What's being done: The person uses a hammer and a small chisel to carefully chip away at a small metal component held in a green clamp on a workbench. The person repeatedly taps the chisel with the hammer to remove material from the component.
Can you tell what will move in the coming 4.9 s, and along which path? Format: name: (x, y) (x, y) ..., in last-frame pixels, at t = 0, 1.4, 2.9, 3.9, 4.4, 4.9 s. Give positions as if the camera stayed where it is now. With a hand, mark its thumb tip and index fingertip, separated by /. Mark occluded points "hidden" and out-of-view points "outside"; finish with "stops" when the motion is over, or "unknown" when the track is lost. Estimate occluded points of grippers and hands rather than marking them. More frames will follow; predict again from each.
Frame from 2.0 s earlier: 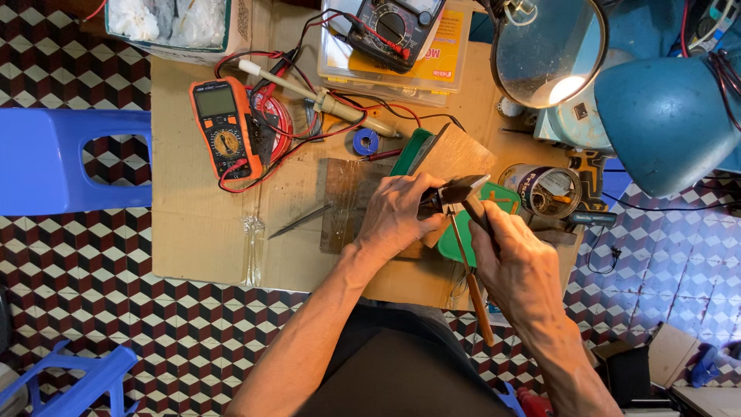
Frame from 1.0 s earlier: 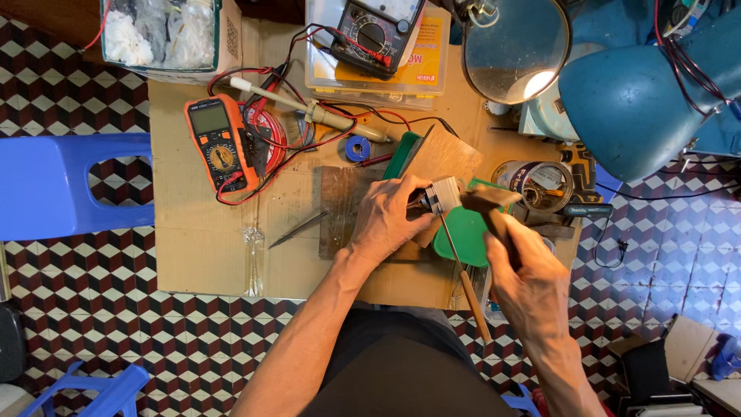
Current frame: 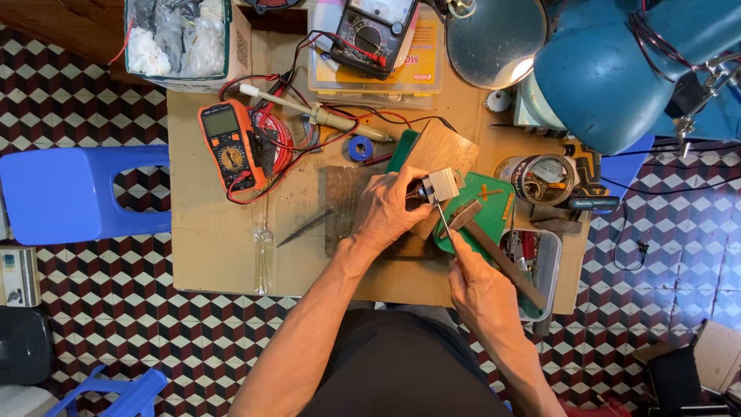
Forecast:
orange-handled knife: (452, 241) (444, 249) (472, 245) (462, 202) (481, 218) (488, 192)
left hand: (428, 205)/(419, 173) (423, 202)/(417, 175) (422, 200)/(418, 170) (431, 215)/(403, 171) (420, 208)/(414, 171) (435, 208)/(418, 170)
right hand: (451, 262)/(454, 226) (442, 265)/(443, 240) (479, 262)/(477, 251) (489, 230)/(468, 195) (497, 240)/(486, 213) (495, 207)/(494, 186)

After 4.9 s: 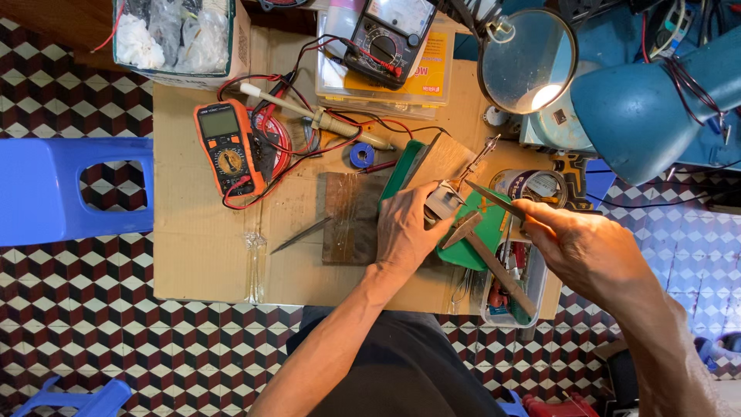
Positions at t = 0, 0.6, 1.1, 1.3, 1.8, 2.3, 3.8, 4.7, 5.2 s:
hammer with wooden handle: (487, 257) (487, 257) (487, 257) (487, 257) (487, 257) (487, 257) (487, 257) (487, 257) (479, 237)
orange-handled knife: (513, 210) (514, 230) (528, 241) (502, 232) (468, 214) (465, 212) (454, 186) (485, 212) (476, 217)
small metal motor with shaft: (443, 202) (441, 201) (441, 200) (437, 199) (431, 197) (431, 194) (426, 191) (466, 223) (506, 205)
left hand: (453, 221)/(437, 182) (436, 219)/(449, 182) (441, 223)/(450, 183) (439, 224)/(446, 183) (434, 220)/(440, 179) (434, 215)/(438, 176) (428, 209)/(433, 173) (495, 231)/(491, 179) (489, 210)/(492, 204)
right hand: (522, 225)/(518, 204) (522, 242)/(509, 219) (526, 256)/(521, 220) (497, 246)/(494, 219) (477, 238)/(478, 223) (475, 240)/(479, 226) (468, 200)/(460, 192) (522, 208)/(528, 190) (476, 250)/(487, 234)

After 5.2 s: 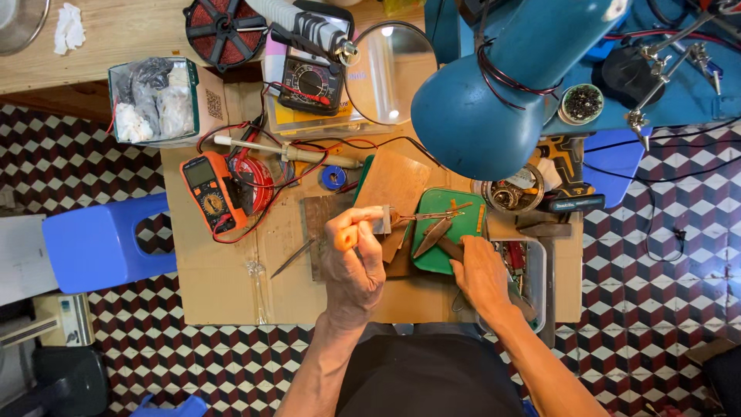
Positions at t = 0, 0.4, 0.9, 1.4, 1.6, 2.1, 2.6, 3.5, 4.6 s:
hammer with wooden handle: (452, 249) (459, 267) (408, 250) (398, 248) (401, 251) (397, 247) (390, 244) (391, 251) (438, 292)
orange-handled knife: (351, 235) (345, 223) (340, 219) (337, 220) (334, 218) (344, 211) (350, 206) stops
small metal motor with shaft: (382, 220) (380, 213) (370, 220) (370, 208) (372, 201) (382, 197) (402, 203) (407, 207) (405, 212)
left hand: (366, 226)/(365, 221) (363, 215)/(363, 213) (354, 213)/(359, 209) (351, 212)/(354, 207) (348, 209)/(356, 201) (352, 207)/(356, 201) (350, 199)/(352, 192) stops
right hand: (453, 263)/(461, 245) (455, 279)/(462, 261) (406, 264)/(411, 241) (402, 265)/(403, 236) (404, 262)/(407, 231) (401, 265)/(404, 233) (399, 267)/(405, 233) (402, 268)/(409, 234) (440, 301)/(445, 277)

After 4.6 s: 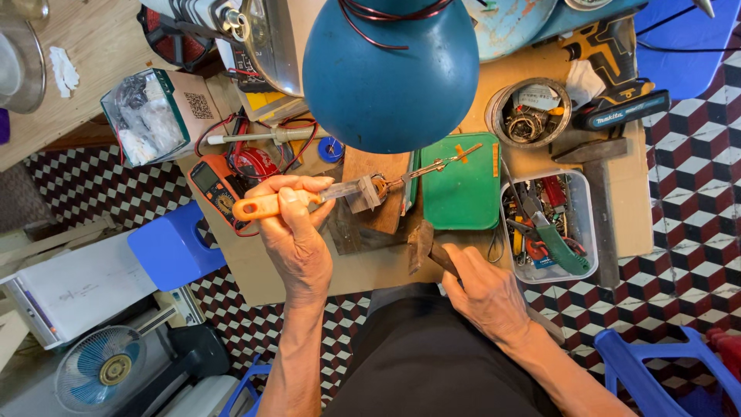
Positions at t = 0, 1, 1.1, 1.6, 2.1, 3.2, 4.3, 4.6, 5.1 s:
hammer with wooden handle: (446, 262) (412, 244) (426, 252) (384, 248) (371, 232) (367, 220) (458, 230) (461, 220) (430, 262)
orange-handled knife: (296, 200) (294, 210) (294, 210) (298, 209) (298, 212) (301, 227) (322, 212) (326, 216) (363, 216)
small metal motor with shaft: (366, 192) (354, 211) (353, 212) (352, 212) (354, 201) (348, 200) (362, 188) (349, 203) (351, 220)
left hand: (286, 192)/(291, 180) (292, 204)/(304, 194) (293, 203)/(304, 193) (291, 206)/(302, 193) (291, 207)/(305, 199) (303, 218)/(310, 207) (347, 210)/(336, 201) (356, 231)/(329, 195) (368, 229)/(346, 200)
right hand: (450, 272)/(449, 245) (412, 259)/(413, 227) (426, 263)/(426, 233) (391, 264)/(390, 228) (384, 251)/(383, 214) (372, 246)/(377, 204) (459, 248)/(461, 212) (465, 240)/(471, 210) (402, 268)/(420, 228)

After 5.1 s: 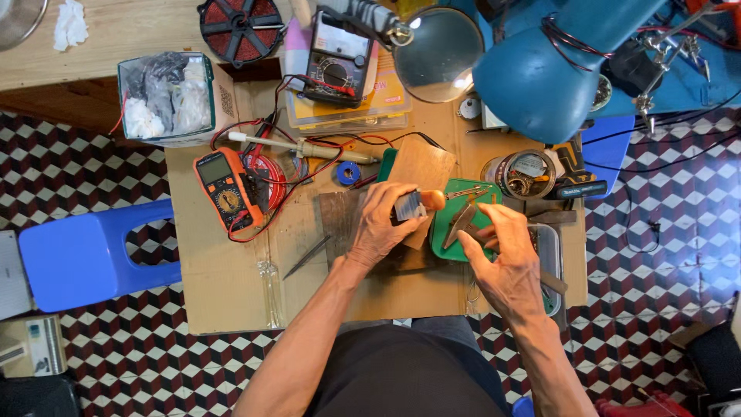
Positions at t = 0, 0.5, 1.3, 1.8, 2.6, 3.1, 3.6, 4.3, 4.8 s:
hammer with wooden handle: (486, 247) (486, 247) (486, 247) (486, 247) (494, 232) (495, 232) (495, 229) (498, 230) (505, 224)
orange-handled knife: (430, 199) (416, 232) (474, 277) (406, 279) stops
small metal motor with shaft: (409, 206) (421, 201) (425, 196) (421, 189) (426, 189) stops
dark metal file: (308, 256) (308, 256) (308, 256) (308, 256) (308, 256) (308, 256) (308, 256) (308, 256) (326, 243)
left hand: (419, 218)/(412, 186) (423, 213)/(408, 186) (429, 211)/(412, 181) (425, 199)/(404, 180) (434, 211)/(399, 181) (433, 213)/(402, 179) (430, 206)/(400, 177) (436, 206)/(403, 178) (328, 267)/(313, 252)
right hand: (464, 242)/(483, 210) (404, 224)/(413, 210) (488, 266)/(483, 267) (479, 265)/(480, 259) (502, 248)/(514, 233) (501, 249)/(513, 232) (500, 247)/(510, 226) stops

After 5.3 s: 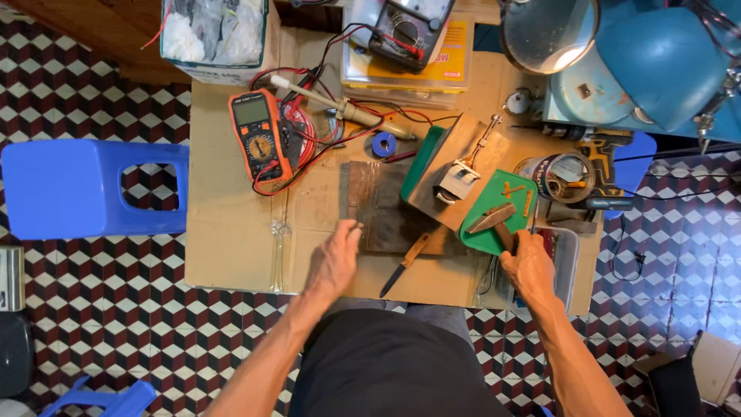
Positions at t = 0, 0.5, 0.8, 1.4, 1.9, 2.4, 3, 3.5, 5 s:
hammer with wooden handle: (506, 237) (508, 233) (524, 258) (524, 258) (524, 258) (519, 232) (548, 267) (555, 249) (522, 232)
small metal motor with shaft: (457, 182) (457, 182) (462, 181) (470, 174) (473, 186) stops
dark metal file: (358, 228) (426, 205) (423, 169) (453, 164) (466, 179) (492, 226) (494, 221) (497, 218) (491, 230)
left hand: (356, 234)/(353, 226) (416, 226)/(414, 214) (426, 180)/(424, 186) (461, 185)/(458, 173) (477, 198)/(468, 185) (477, 245)/(470, 234) (488, 235)/(481, 227) (489, 234)/(482, 228) (487, 234)/(484, 219)
right hand: (507, 253)/(518, 240) (506, 242)/(519, 232) (471, 193)/(477, 188) (481, 197)/(473, 187) (493, 216)/(483, 211) (520, 247)/(535, 233) (552, 285)/(551, 267) (559, 267)/(558, 246) (530, 252)/(530, 227)

